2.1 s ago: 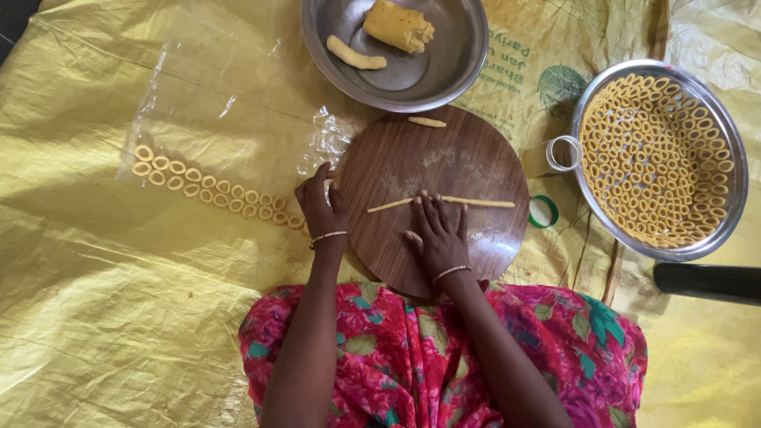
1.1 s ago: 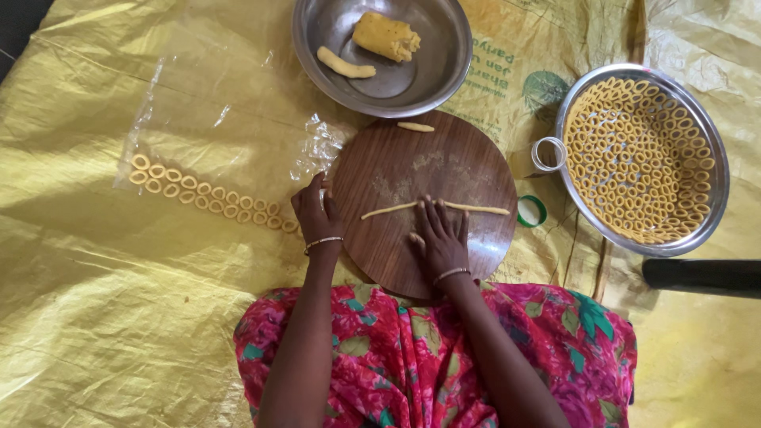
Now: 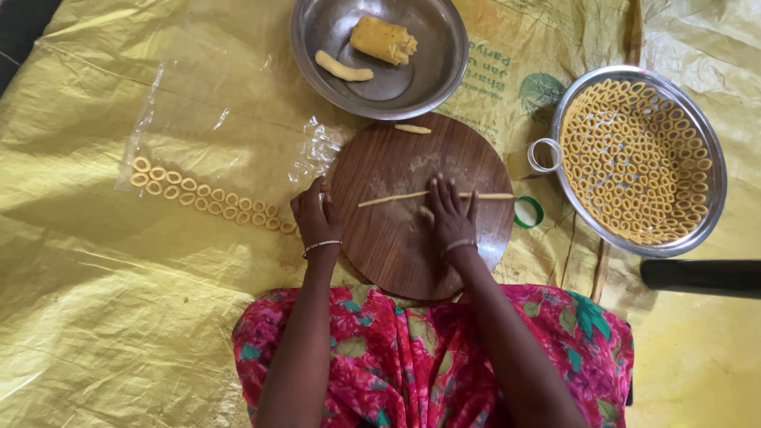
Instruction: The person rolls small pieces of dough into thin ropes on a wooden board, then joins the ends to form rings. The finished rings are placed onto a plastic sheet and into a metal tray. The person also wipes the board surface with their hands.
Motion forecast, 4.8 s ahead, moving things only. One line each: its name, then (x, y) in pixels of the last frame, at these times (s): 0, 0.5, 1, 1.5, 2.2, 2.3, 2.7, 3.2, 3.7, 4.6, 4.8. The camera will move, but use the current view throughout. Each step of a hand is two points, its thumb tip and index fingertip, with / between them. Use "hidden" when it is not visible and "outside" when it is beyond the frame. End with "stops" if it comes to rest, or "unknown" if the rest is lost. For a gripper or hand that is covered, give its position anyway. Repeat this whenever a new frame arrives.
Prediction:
long thin dough rope: (435, 194) (436, 196) (437, 196) (434, 184) (435, 176) (434, 176) (434, 178) (440, 182) (448, 183) (455, 183) (455, 183)
left hand: (328, 199)/(322, 176) (327, 199)/(320, 177) (327, 200)/(321, 179) (371, 199)/(371, 181) (393, 204)/(392, 203) (394, 204)/(394, 204) (388, 197)/(393, 206) (396, 204)/(397, 204) (407, 209)/(407, 207) (386, 200)/(380, 197) (383, 199)/(377, 190)
right hand: (425, 211)/(433, 181) (429, 221)/(440, 192) (434, 219)/(446, 190) (467, 199)/(472, 177) (398, 228)/(412, 213) (398, 227)/(413, 212) (408, 226)/(407, 219) (421, 214)/(427, 205) (418, 213)/(418, 206) (412, 221)/(411, 213) (411, 230)/(406, 218)

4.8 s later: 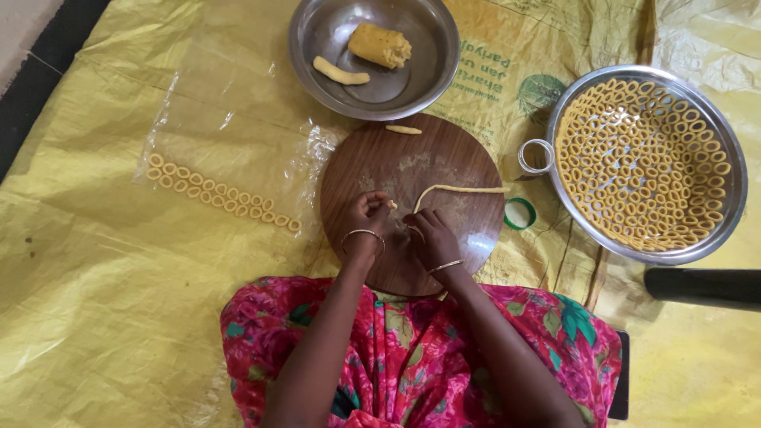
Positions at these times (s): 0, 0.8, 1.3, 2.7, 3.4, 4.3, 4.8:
long thin dough rope: (448, 188) (446, 189) (446, 189) (446, 189) (444, 192) (460, 199) (464, 200)
small dough ring: (391, 204) (417, 209) (418, 214) (375, 211) (369, 214) stops
left hand: (389, 203)/(385, 195) (414, 204)/(417, 199) (415, 206)/(416, 198) (372, 207)/(372, 205) (393, 208)/(397, 213) (426, 201)/(428, 200) (430, 206)/(430, 204)
right hand: (412, 233)/(407, 221) (428, 211)/(431, 198) (433, 210)/(433, 195) (427, 219)/(425, 210) (412, 231)/(411, 219) (444, 211)/(443, 207) (438, 214)/(439, 210)

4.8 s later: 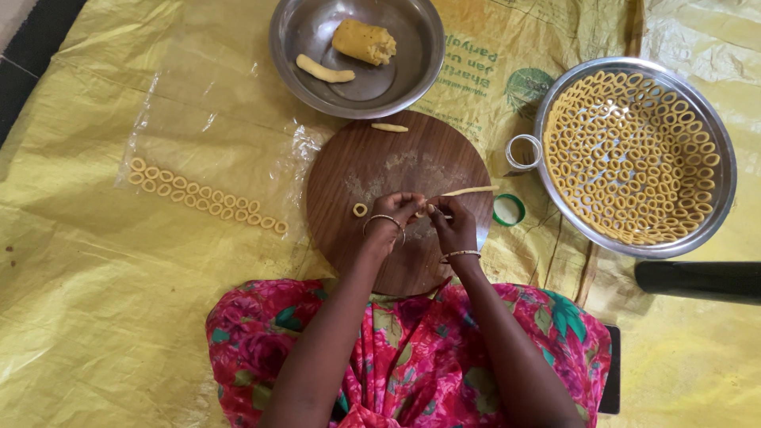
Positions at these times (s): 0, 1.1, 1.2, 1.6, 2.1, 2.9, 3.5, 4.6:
long thin dough rope: (453, 194) (452, 204) (453, 205) (478, 196) stops
small dough ring: hidden (397, 200) (401, 203) (421, 207) (423, 209) (428, 211) (428, 208) (417, 199)
left hand: (421, 200)/(421, 199) (394, 192)/(394, 189) (399, 196)/(399, 192) (416, 198)/(419, 195) (414, 196)/(415, 197) (415, 201)/(418, 196) (416, 200)/(422, 202) (409, 196)/(412, 198)
right hand: (429, 208)/(430, 204) (417, 225)/(409, 214) (419, 209)/(419, 202) (429, 205)/(430, 199) (432, 207)/(433, 199) (437, 206)/(437, 196) (439, 206)/(437, 195) (434, 205)/(426, 204)

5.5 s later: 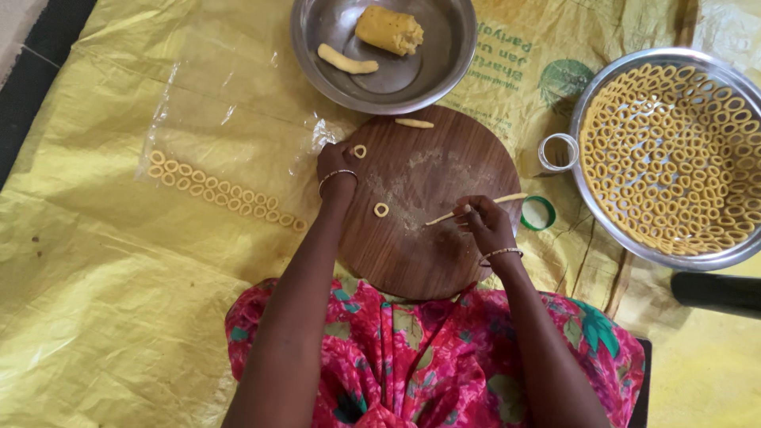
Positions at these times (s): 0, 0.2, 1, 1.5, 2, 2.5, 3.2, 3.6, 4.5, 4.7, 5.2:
long thin dough rope: (476, 207) (480, 204) (485, 203) (476, 209) (470, 209) (468, 209) (405, 229) (402, 210) (407, 219) (407, 220) (400, 217)
small dough ring: (382, 209) (382, 209) (355, 158) (344, 164) stops
left hand: (351, 152)/(349, 145) (375, 186)/(376, 181) (347, 158)/(344, 156) (399, 208)/(397, 202) (427, 227)/(414, 214) (428, 224)/(423, 217) (379, 212)/(375, 205) (384, 210)/(381, 205) (366, 212)/(368, 201) (360, 217)/(362, 206) (358, 213)/(360, 203)
right hand: (467, 205)/(462, 202) (469, 202)/(464, 198) (475, 204)/(469, 200) (487, 211)/(479, 198) (503, 209)/(498, 190) (505, 203)/(503, 194) (450, 220)/(445, 210) (468, 207)/(465, 196) (394, 243)/(403, 206) (386, 243)/(395, 206) (382, 239)/(394, 204)

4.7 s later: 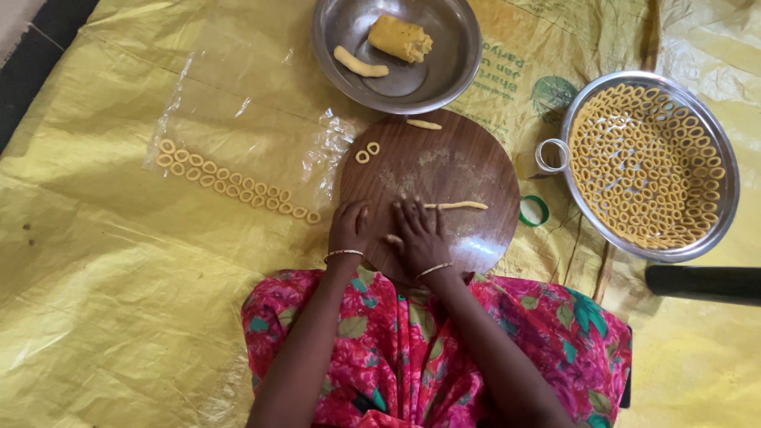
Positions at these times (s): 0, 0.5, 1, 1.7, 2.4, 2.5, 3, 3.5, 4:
right hand: (389, 238)/(399, 202) (384, 234)/(398, 200) (397, 222)/(411, 189) (409, 219)/(423, 189) (418, 227)/(434, 197) (420, 212)/(435, 182) (428, 207)/(440, 178) (431, 207)/(445, 178) (438, 210)/(450, 182)

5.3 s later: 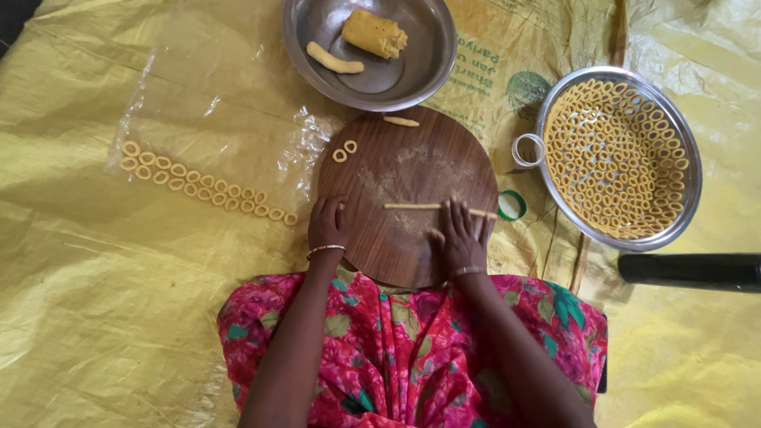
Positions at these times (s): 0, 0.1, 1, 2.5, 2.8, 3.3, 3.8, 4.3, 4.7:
long thin dough rope: (440, 207) (442, 198) (432, 211) (406, 202) (410, 201) (413, 203) (412, 204) (411, 201) (403, 203)
left hand: (341, 207)/(344, 198) (341, 207)/(345, 197) (385, 210)/(381, 199) (337, 199)/(335, 190) (335, 198)/(332, 189) (333, 200)/(331, 189) (331, 198)/(330, 188) (329, 199)/(329, 189) (346, 204)/(341, 188)
right hand: (434, 234)/(448, 205) (436, 213)/(451, 183) (477, 222)/(477, 212) (405, 229)/(419, 199) (407, 226)/(425, 196) (414, 232)/(434, 202) (421, 230)/(433, 201) (420, 229)/(431, 200) (450, 227)/(449, 202)

